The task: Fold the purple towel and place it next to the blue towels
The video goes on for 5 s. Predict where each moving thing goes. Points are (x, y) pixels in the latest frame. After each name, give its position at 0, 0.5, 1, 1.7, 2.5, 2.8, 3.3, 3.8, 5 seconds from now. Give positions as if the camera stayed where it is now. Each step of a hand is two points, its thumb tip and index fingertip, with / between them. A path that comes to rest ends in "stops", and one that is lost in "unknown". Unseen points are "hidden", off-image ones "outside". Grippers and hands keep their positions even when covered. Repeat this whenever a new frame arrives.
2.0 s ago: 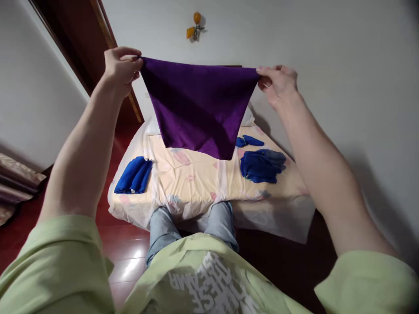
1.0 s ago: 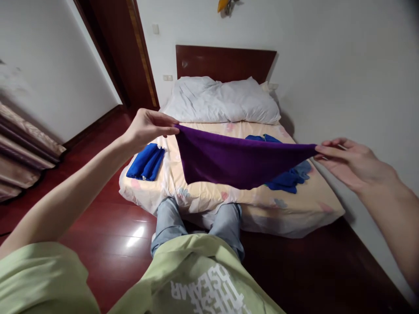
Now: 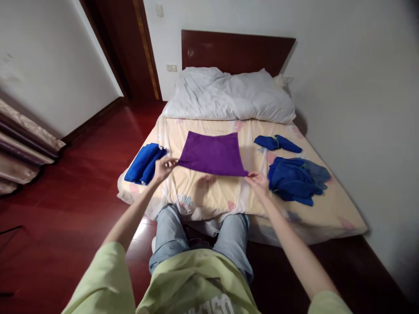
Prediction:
purple towel: (212, 154) (208, 176) (209, 179) (209, 182) (210, 178) (209, 177) stops
left hand: (178, 163)/(178, 160) (181, 190)/(180, 192) (182, 195)/(180, 199) (190, 157)/(188, 157) (192, 152)/(189, 150) (201, 164)/(200, 158) (194, 200)/(196, 189) (184, 201)/(189, 193) (182, 182)/(183, 184)
right hand: (244, 178)/(250, 176) (233, 196)/(236, 196) (235, 192)/(238, 193) (229, 159)/(229, 162) (228, 157)/(229, 157) (221, 163)/(223, 157) (228, 201)/(227, 189) (233, 204)/(229, 196) (238, 186)/(235, 189)

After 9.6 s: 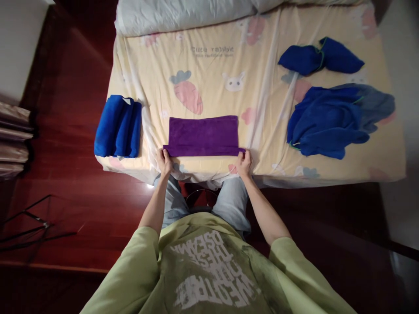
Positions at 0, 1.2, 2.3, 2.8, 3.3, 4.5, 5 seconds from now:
purple towel: (204, 137) (202, 138) (203, 139) (203, 147) (203, 147) (202, 136) (202, 137)
left hand: (164, 149)/(167, 150) (167, 150)/(168, 149) (172, 151)/(171, 147) (170, 149)/(167, 150) (169, 150)/(167, 149) (172, 133)/(170, 129) (177, 144)/(178, 139)
right hand: (241, 152)/(239, 153) (237, 148)/(239, 148) (239, 155)/(236, 148) (237, 150)/(240, 148) (237, 151)/(237, 149) (232, 135)/(235, 137) (227, 143)/(225, 139)

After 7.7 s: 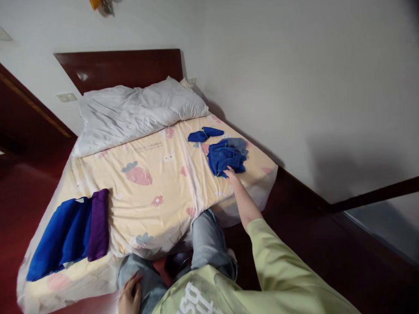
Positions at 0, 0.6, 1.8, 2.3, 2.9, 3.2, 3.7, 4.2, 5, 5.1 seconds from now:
long blue towel: (226, 159) (204, 176) (164, 226) (158, 242) (155, 244) (157, 244) (165, 240) (142, 271) (123, 302) (124, 300)
left hand: (140, 283)/(143, 278) (147, 278)/(147, 270) (152, 283)/(149, 270) (148, 304)/(137, 285) (141, 305)/(134, 285) (131, 313)/(138, 293) outside outside outside outside
right hand: (224, 170)/(226, 164) (188, 200)/(183, 195) (163, 267)/(164, 264) (138, 312)/(135, 313) outside/(130, 307) (146, 303)/(139, 283) (176, 240)/(171, 247) (185, 214)/(179, 216) (207, 216)/(209, 215) (206, 213)/(209, 211)

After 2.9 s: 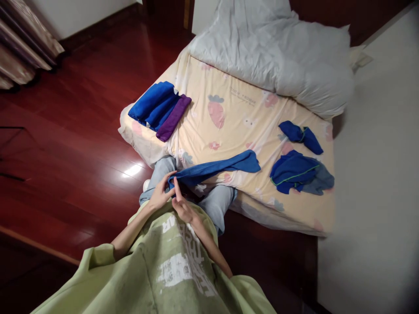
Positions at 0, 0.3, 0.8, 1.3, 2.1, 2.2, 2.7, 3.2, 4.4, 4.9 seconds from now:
long blue towel: (213, 167) (213, 169) (215, 171) (194, 172) (176, 174) (178, 174) (203, 176) (213, 162) (248, 131) (221, 151)
left hand: (177, 186)/(177, 172) (168, 183)/(175, 178) (170, 188)/(175, 189) (143, 174)/(148, 172) (94, 158)/(98, 153) (95, 158)/(97, 153) (106, 150)/(111, 145) (118, 112)/(122, 114) (169, 87)/(171, 90) unknown
right hand: (170, 200)/(170, 180) (180, 188)/(181, 175) (210, 178)/(202, 177) (234, 172)/(229, 167) (248, 190)/(248, 190) (253, 189)/(253, 189) (293, 184)/(292, 182) (319, 197)/(315, 193) (328, 174)/(337, 176) (267, 183)/(268, 182)

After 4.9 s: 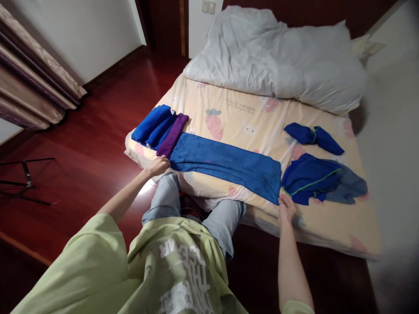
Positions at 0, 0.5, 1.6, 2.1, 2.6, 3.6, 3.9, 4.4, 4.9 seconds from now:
long blue towel: (224, 163) (227, 163) (230, 171) (231, 173) (234, 167) (229, 160) stops
right hand: (279, 195)/(281, 194) (297, 187)/(298, 183) (280, 176)/(283, 174) (282, 161)/(286, 162) (279, 160)/(285, 159) (280, 189)/(289, 183) (280, 189)/(289, 184) (232, 208)/(234, 200) (222, 211)/(219, 206)

